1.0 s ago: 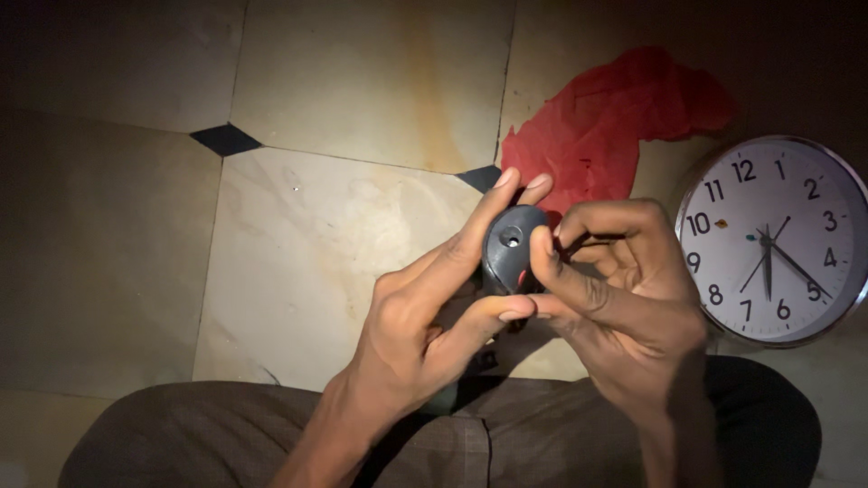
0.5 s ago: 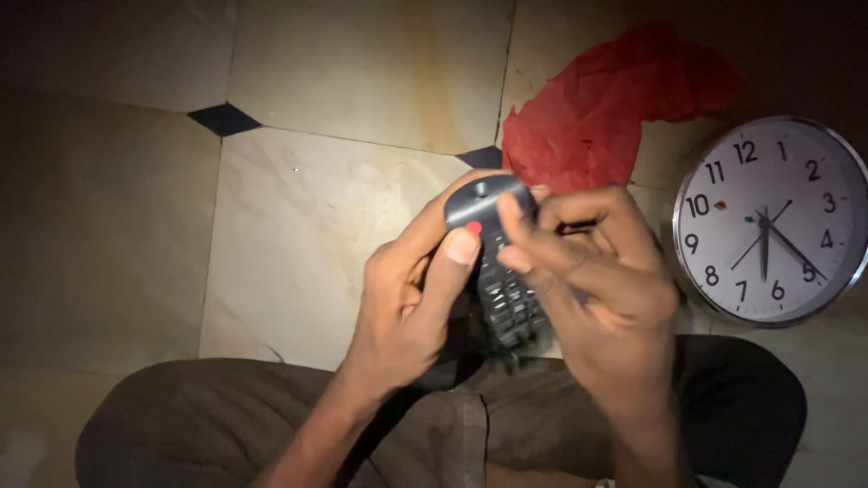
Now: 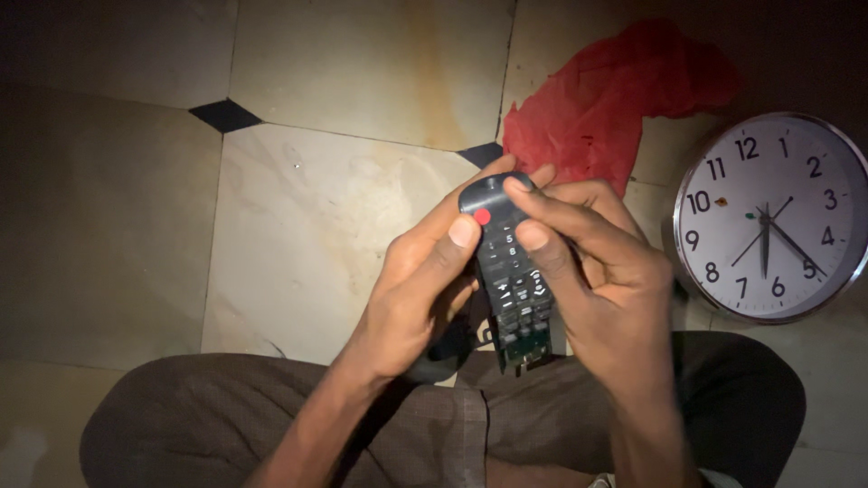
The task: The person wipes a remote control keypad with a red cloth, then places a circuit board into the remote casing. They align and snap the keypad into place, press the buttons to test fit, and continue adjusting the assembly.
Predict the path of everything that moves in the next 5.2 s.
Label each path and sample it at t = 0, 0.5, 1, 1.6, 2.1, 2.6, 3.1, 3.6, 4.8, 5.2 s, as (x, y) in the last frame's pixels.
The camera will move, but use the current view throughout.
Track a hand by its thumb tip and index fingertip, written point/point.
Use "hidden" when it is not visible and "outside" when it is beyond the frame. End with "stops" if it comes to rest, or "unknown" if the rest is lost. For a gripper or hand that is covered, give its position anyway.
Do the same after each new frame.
black remote front cover with keypad: (511, 260) (518, 264) (518, 268) (498, 246) (541, 231) (508, 239) (505, 248) (519, 263) (502, 238) (512, 240)
black remote back casing: (494, 305) (503, 310) (502, 321) (473, 301) (453, 270) (447, 256) (439, 286) (433, 300) stops
green circuit board: (525, 344) (537, 353) (534, 360) (496, 325) (472, 263) (442, 244) hidden hidden (422, 302) hidden
left hand: (456, 213)/(505, 167) (466, 221)/(514, 177) (475, 228)/(516, 189) (463, 209)/(491, 157) (444, 196)/(465, 159) (452, 185)/(466, 187) (472, 207)/(490, 210) (484, 232)/(498, 217) (467, 205)/(481, 182) (483, 230)/(495, 184)
right hand: (521, 236)/(515, 187) (551, 226)/(533, 186) (552, 225)/(516, 214) (530, 222)/(523, 192) (573, 207)/(544, 189) (538, 222)/(521, 212) (538, 227)/(512, 211) (553, 231)/(536, 213) (535, 264)/(521, 206) (541, 259)/(528, 200)

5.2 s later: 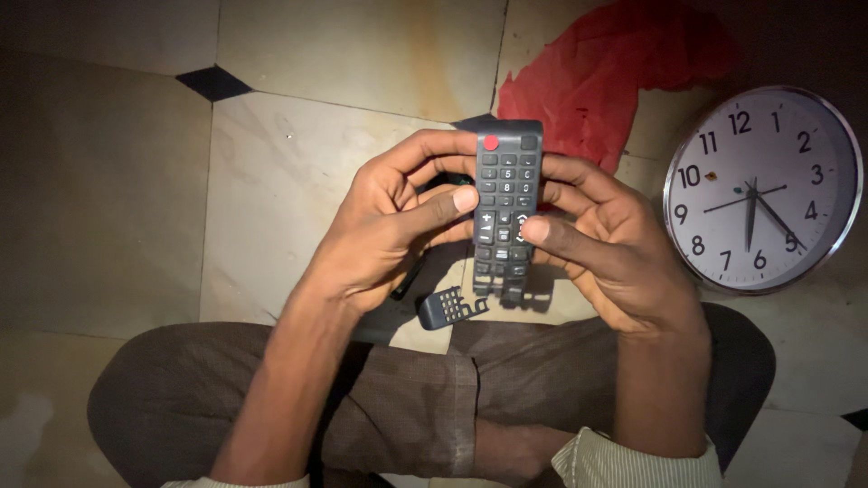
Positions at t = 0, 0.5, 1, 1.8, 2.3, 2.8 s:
black remote front cover with keypad: (506, 206) (513, 218) (510, 224) (559, 191) (546, 195) (550, 235)
black remote back casing: (423, 255) (423, 255) (423, 255) (445, 204) (443, 222) (443, 222)
green circuit board: hidden hidden hidden (444, 195) (427, 214) (391, 217)
left hand: (476, 195)/(489, 148) (482, 217)/(502, 181) (478, 220)/(494, 185) (446, 217)/(425, 167) (427, 199)/(421, 182) (405, 203)/(386, 180)
right hand: (534, 226)/(522, 168) (553, 204)/(523, 201) (551, 206)/(525, 194) (598, 172)/(583, 155) (572, 178)/(562, 167) (549, 204)/(565, 189)

